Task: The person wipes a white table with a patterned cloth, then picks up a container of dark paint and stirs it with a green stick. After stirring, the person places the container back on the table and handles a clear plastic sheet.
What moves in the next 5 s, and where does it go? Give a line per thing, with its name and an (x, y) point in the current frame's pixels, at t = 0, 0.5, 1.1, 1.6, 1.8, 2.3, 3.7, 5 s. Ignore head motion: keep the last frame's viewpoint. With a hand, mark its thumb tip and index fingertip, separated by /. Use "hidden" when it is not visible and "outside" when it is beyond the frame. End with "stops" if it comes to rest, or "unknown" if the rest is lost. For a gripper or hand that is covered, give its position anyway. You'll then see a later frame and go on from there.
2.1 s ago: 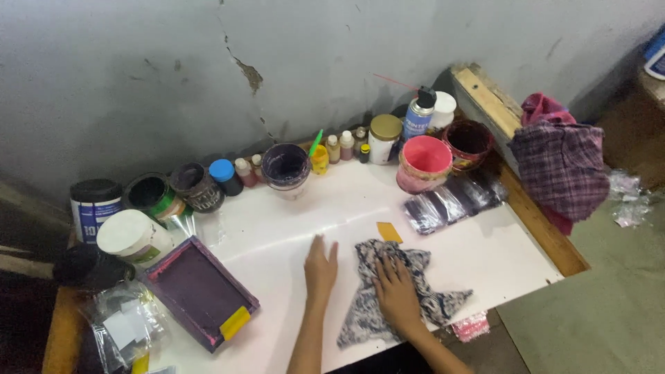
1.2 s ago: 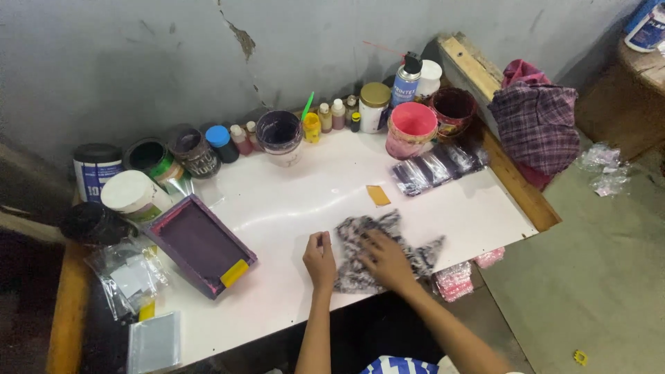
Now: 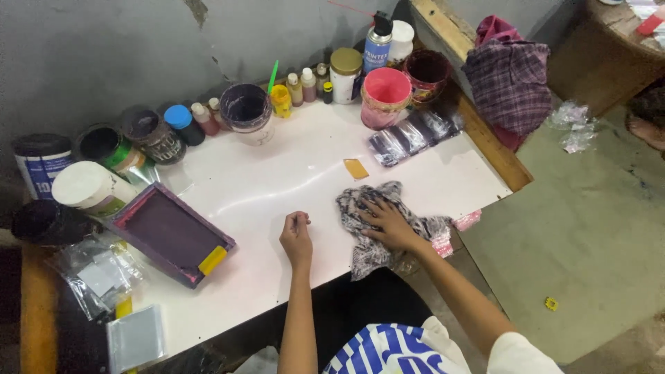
black and white patterned cloth: (384, 225) (347, 206) (407, 206) stops
long clear plastic strip: (143, 172) (143, 172) (143, 172) (143, 172) (143, 172) (180, 177) (289, 186) (295, 187)
left hand: (299, 214)/(306, 217) (298, 212)/(305, 216) (299, 214)/(303, 210) (269, 194)/(258, 194) (226, 172)/(207, 178) (235, 166)/(213, 168) (263, 198)/(266, 189) (280, 193)/(279, 194)
right hand: (360, 234)/(355, 213) (342, 211)/(320, 204) (404, 212)/(386, 206) (309, 238)/(302, 218) (301, 231)/(297, 215) (304, 233)/(300, 215) (335, 183)/(335, 184) (333, 183)/(334, 188)

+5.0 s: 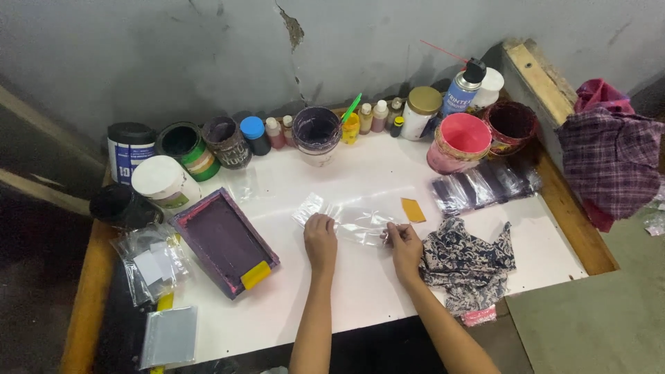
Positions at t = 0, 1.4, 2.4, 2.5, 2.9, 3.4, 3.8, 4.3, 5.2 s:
long clear plastic strip: (351, 221) (359, 219) (363, 220) (362, 218) (342, 205) (338, 200) stops
small clear plastic sheet: (247, 188) (236, 168) (247, 186) stops
left hand: (331, 220)/(330, 220) (252, 175)/(243, 171) (330, 213)/(328, 202) (332, 217)/(332, 207) (309, 220)/(302, 209) (316, 218)/(313, 214) (313, 220)/(308, 210) stops
right hand: (389, 223)/(389, 229) (415, 222)/(409, 224) (406, 225)/(409, 223) (403, 227)/(407, 218) (396, 200)/(404, 185) (376, 206)/(379, 197) (379, 205)/(383, 195) (381, 205)/(383, 194) (389, 204)/(392, 197)

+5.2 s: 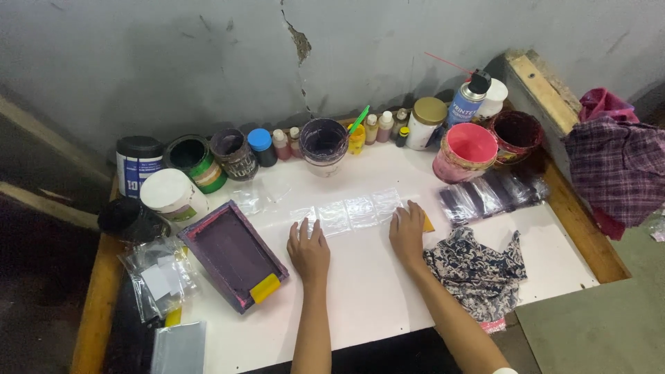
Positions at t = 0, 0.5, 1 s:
left hand: (318, 233)/(319, 223) (332, 229)/(330, 231) (222, 303)/(206, 300)
right hand: (396, 215)/(399, 208) (395, 215)/(402, 204) (306, 277)/(304, 257)

